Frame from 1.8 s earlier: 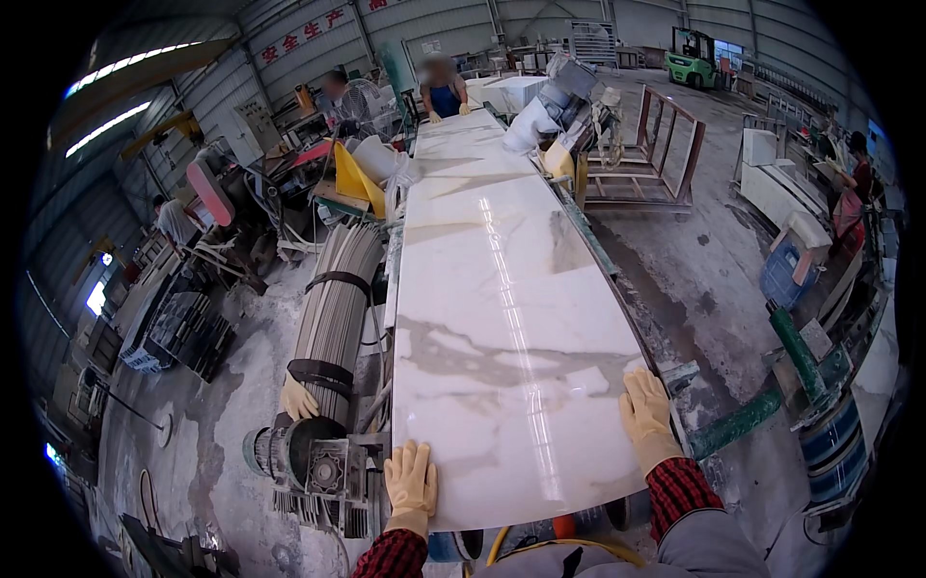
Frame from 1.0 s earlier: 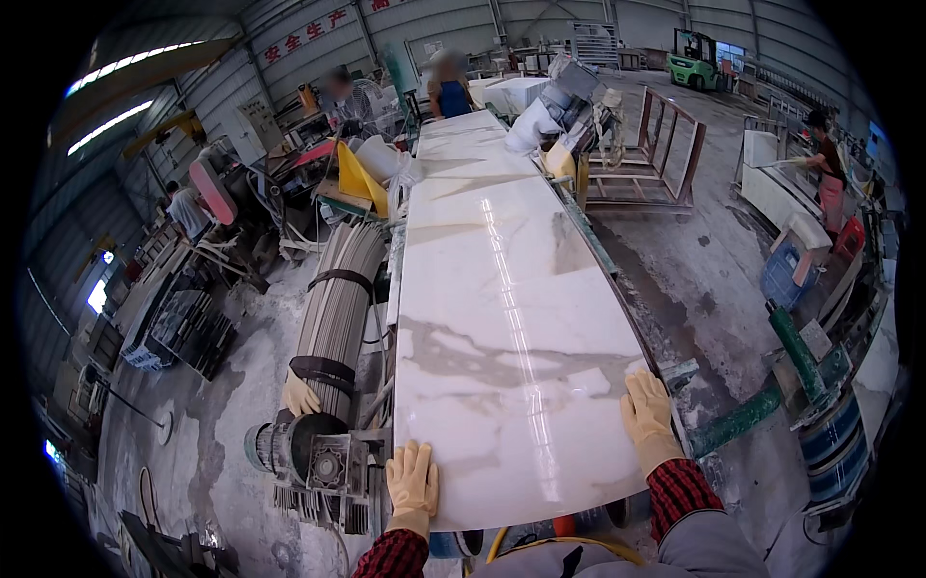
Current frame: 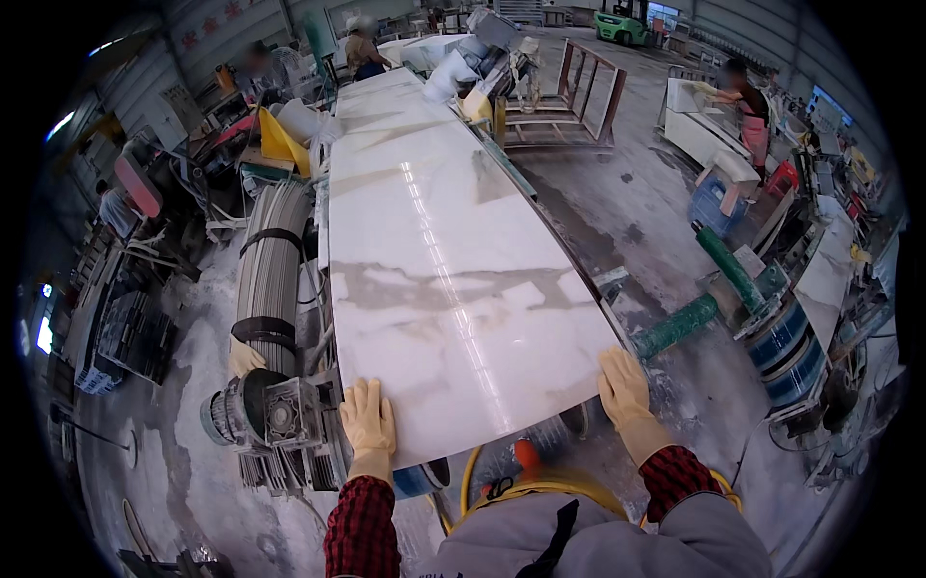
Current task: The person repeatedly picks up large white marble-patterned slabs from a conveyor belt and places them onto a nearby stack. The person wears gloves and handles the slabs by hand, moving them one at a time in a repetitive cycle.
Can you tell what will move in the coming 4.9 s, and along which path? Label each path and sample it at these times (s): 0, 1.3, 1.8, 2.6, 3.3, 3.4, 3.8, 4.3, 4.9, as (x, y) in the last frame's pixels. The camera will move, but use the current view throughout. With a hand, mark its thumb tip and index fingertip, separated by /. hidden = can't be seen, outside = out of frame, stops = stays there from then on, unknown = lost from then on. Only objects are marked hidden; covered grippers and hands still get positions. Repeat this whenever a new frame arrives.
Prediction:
white marble-patterned slab: (483, 387) (487, 393) (483, 380) (499, 418) (514, 407) (515, 406) (505, 406) (529, 406) (748, 333)
left hand: (385, 403)/(374, 382) (394, 452)/(382, 430) (401, 446)/(388, 423) (391, 411)/(381, 386) (442, 360)/(434, 361) (442, 358)/(434, 362) (441, 351)/(429, 354) (453, 383)/(426, 382) (683, 317)/(661, 332)
right hand: (603, 374)/(603, 356) (538, 432)/(528, 430) (534, 408)/(529, 414) (557, 451)/(546, 457) (538, 456)/(522, 461) (538, 456)/(522, 460) (538, 454)/(525, 456) (536, 472)/(523, 472) (768, 378)/(765, 368)

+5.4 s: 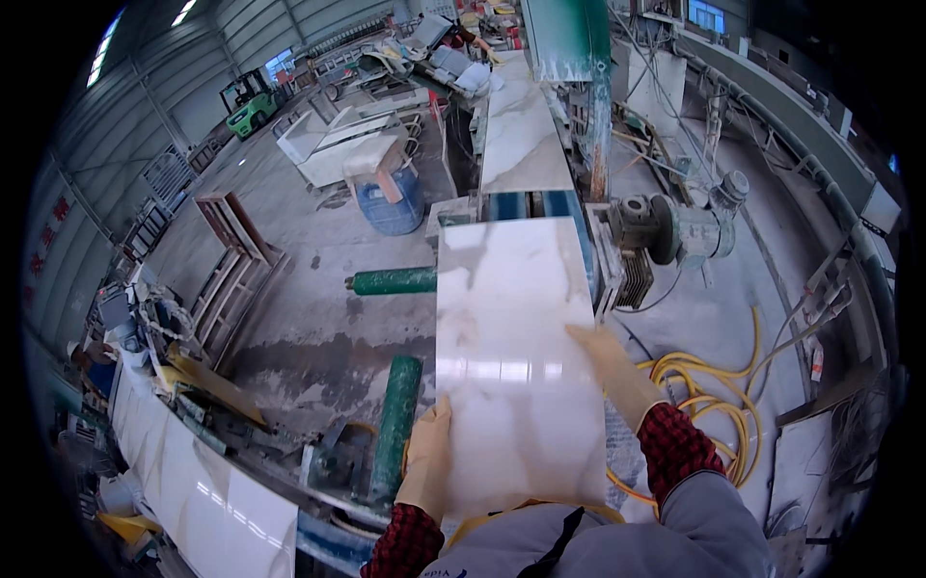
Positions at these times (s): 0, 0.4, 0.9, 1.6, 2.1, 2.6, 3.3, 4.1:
white marble-patterned slab: (518, 364) (518, 293) (519, 257) (522, 242) (514, 220) (512, 209) stops
left hand: (441, 397)/(447, 410) (467, 338)/(471, 353) (476, 313)/(482, 334) (481, 300)/(485, 319) (473, 287)/(467, 289) (520, 279)/(517, 255) (523, 272)/(520, 249) (495, 283)/(484, 263)
right hand: (566, 331)/(565, 325) (582, 298)/(588, 302) (588, 299)/(587, 311) (590, 295)/(590, 316) (598, 278)/(608, 275) (546, 266)/(553, 239) (549, 260)/(554, 233) (549, 257)/(553, 231)

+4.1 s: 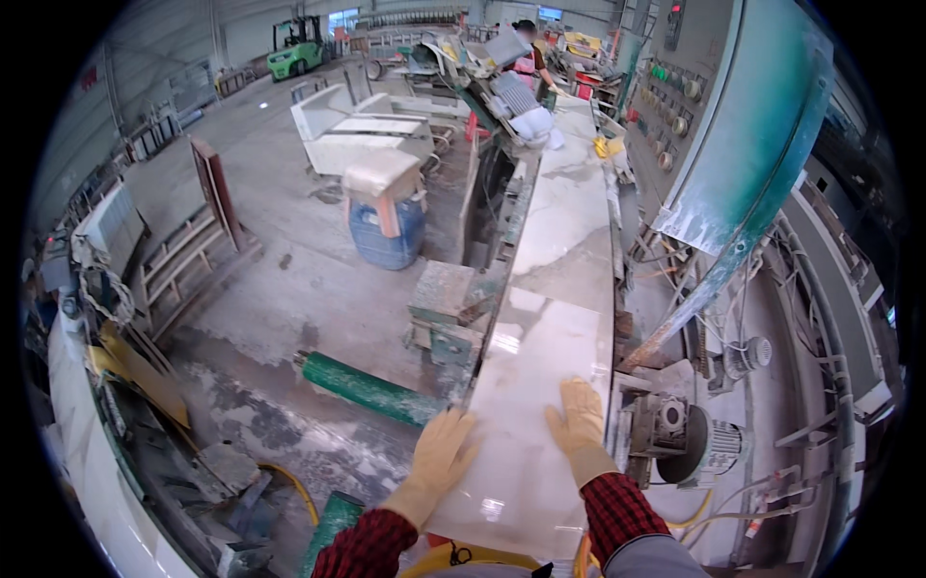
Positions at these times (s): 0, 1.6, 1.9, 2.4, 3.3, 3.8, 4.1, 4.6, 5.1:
white marble-patterned slab: (532, 416) (530, 477) (529, 458) (511, 451) stops
white marble-patterned slab: (133, 527) (133, 527) (133, 527) (133, 527) (133, 527) hidden outside outside outside
left hand: (476, 449)/(471, 419) outside outside outside outside unknown
right hand: (547, 412)/(564, 383) (485, 480)/(483, 464) (446, 467)/(442, 447) (600, 492)/(602, 473) (499, 555)/(506, 542) outside outside (233, 569)/(216, 548) (222, 554)/(205, 534)

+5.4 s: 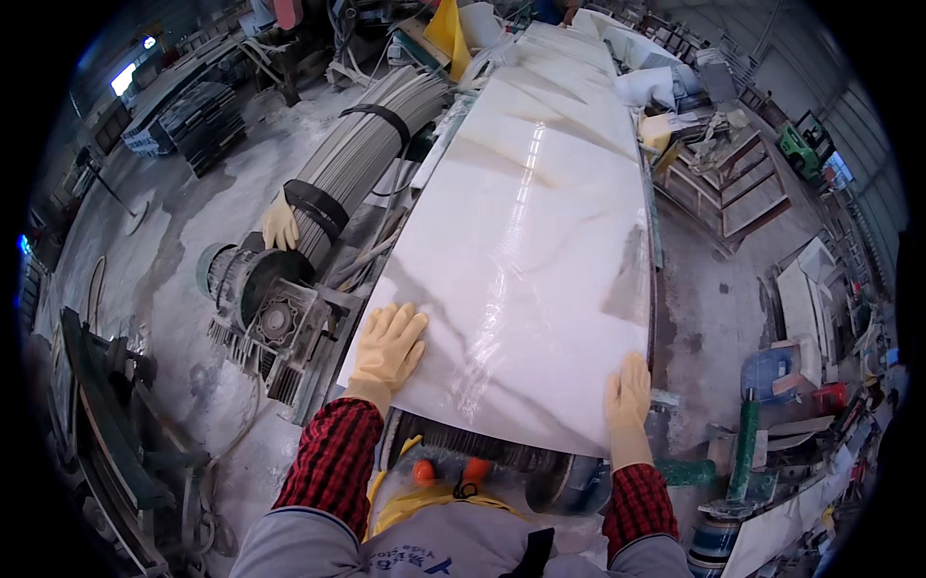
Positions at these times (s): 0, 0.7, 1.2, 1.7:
left hand: (421, 345)/(423, 318) (415, 334)/(412, 311) stops
right hand: (612, 377)/(629, 355) (604, 441)/(618, 424) (602, 410)/(617, 394) (600, 392)/(615, 374)

